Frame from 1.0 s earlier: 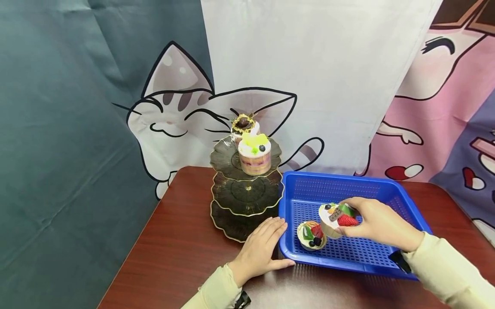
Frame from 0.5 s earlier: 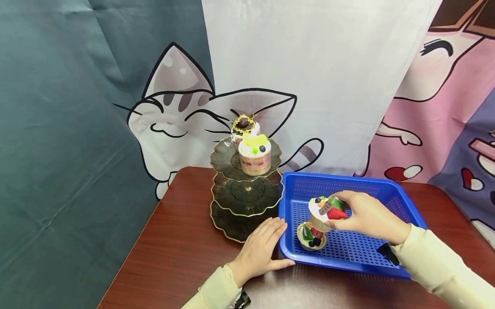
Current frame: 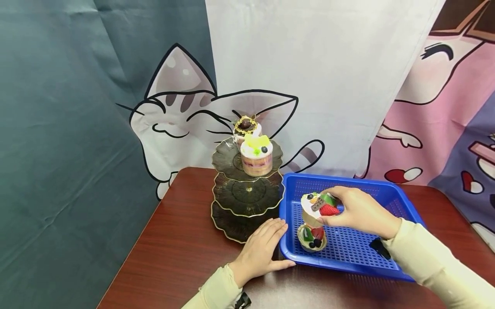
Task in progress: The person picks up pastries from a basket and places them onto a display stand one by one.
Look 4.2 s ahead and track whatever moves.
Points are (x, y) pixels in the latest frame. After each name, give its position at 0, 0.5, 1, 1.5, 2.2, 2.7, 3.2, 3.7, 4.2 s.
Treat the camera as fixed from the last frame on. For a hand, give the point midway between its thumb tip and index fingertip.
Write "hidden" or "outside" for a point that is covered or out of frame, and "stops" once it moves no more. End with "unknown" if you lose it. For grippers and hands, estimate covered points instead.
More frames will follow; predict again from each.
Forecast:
pink frosted cupcake with strawberry: (318, 209) (309, 204) (298, 199) (282, 192) (260, 193) (252, 195) stops
right hand: (320, 210) (311, 204) (299, 200) (285, 193) (264, 196) (256, 196) (251, 190) (253, 193) (260, 198)

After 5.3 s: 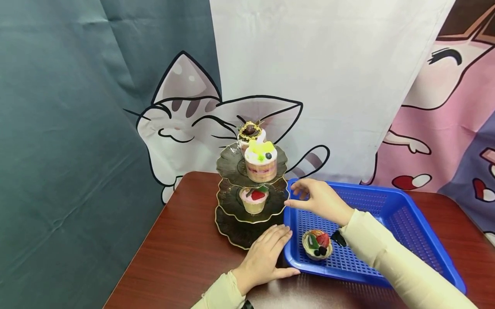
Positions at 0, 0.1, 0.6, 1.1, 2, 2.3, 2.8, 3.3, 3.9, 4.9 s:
right hand: (288, 198) (290, 199) (301, 205) (312, 212) (326, 228) (330, 233) (328, 239) (325, 242) (321, 247) (321, 247)

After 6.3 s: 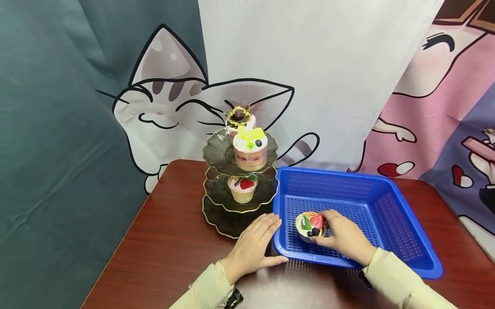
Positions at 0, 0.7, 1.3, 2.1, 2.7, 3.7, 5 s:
fruit tart with strawberry and blueberries: (311, 226) (315, 226) (319, 228) (313, 216) (305, 202) (282, 176) (268, 177)
right hand: (314, 229) (319, 229) (322, 232) (316, 220) (308, 205) (285, 179) (269, 180)

